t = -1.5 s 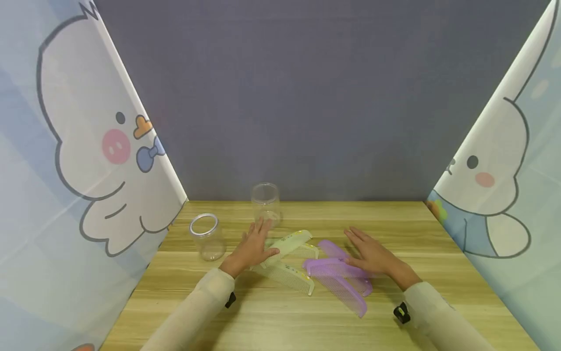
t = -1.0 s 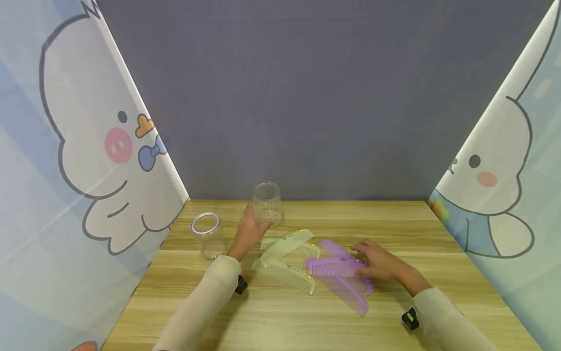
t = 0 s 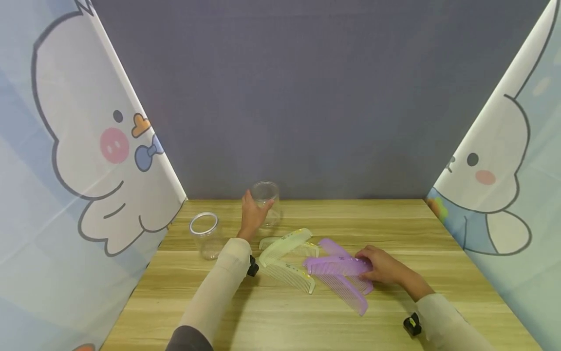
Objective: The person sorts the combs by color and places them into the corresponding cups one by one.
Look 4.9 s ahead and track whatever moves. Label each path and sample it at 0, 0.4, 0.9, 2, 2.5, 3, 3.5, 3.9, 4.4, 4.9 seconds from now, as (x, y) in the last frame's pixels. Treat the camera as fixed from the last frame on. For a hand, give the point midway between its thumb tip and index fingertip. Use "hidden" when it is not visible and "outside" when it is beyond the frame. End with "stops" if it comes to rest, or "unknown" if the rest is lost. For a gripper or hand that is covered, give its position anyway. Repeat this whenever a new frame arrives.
purple comb: (337, 266) (338, 266) (338, 254) (321, 209) (305, 195) (291, 191) (285, 188) (268, 197) stops
right hand: (360, 273) (361, 274) (359, 263) (341, 220) (324, 205) (309, 196) (299, 187) (296, 180) (311, 192) (324, 209)

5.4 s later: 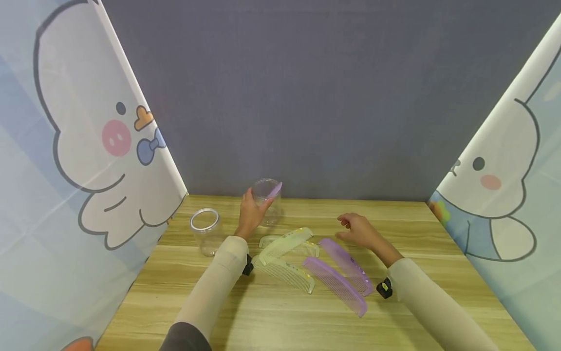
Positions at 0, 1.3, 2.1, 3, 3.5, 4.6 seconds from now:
purple comb: (346, 263) (346, 264) (346, 259) (347, 251) (341, 238) (324, 209)
right hand: (339, 230) (358, 275) (365, 285) (367, 272) (362, 256) (343, 224)

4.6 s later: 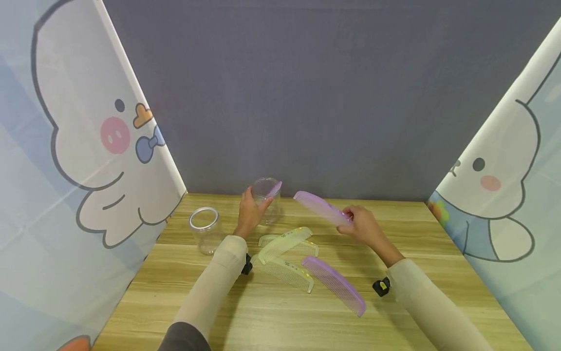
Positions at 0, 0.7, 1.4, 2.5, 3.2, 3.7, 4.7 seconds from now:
purple comb: (323, 209) (304, 192) (294, 183) (271, 195) stops
right hand: (343, 224) (325, 203) (311, 186) (310, 185) (322, 211) (332, 230) (342, 273)

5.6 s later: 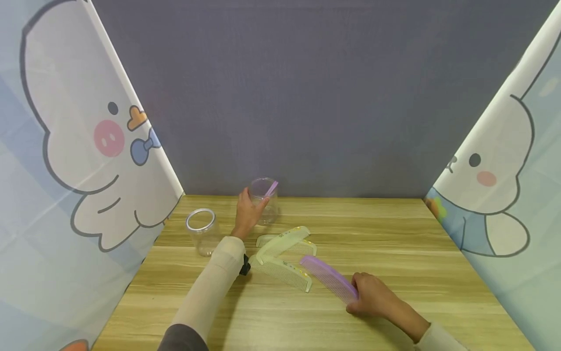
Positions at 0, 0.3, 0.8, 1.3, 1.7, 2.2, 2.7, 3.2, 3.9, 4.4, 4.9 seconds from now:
purple comb: (333, 280) (333, 278) (331, 269) (332, 253) (329, 246) (322, 227) (311, 203) (301, 191) (288, 182) (267, 196) (267, 196)
right hand: (353, 309) (356, 304) (355, 286) (354, 269) (352, 256) (344, 236) (331, 212) (319, 196) (305, 175) (301, 181) (302, 200)

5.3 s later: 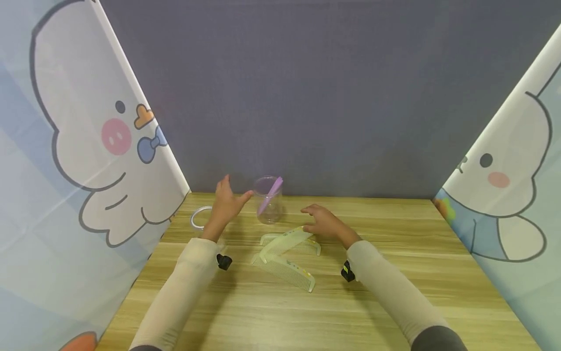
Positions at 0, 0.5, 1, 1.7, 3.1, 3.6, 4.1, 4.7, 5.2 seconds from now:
pale yellow-green comb: (286, 243) (286, 242) (286, 243) (284, 244) (285, 231) (278, 217) (265, 208) (247, 209) (239, 211)
left hand: (236, 184) (199, 203) (198, 222) stops
right hand: (302, 222) (302, 236) (301, 236) (301, 240) (304, 233) (299, 220) (287, 211) (268, 209) (257, 210)

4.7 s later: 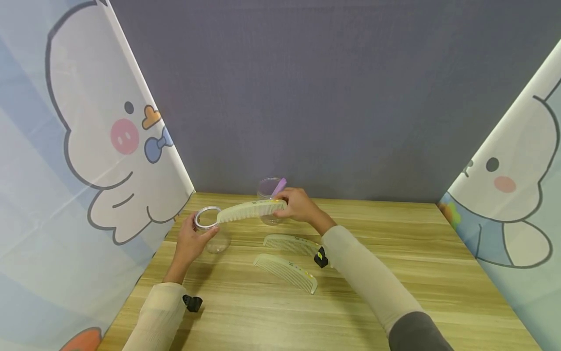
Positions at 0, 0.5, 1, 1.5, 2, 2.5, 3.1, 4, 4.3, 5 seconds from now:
pale yellow-green comb: (251, 210) (243, 211) (233, 209) (214, 218) stops
right hand: (271, 210) (261, 211) (247, 207) (232, 203) (253, 213) (282, 223) (301, 234) (314, 256) stops

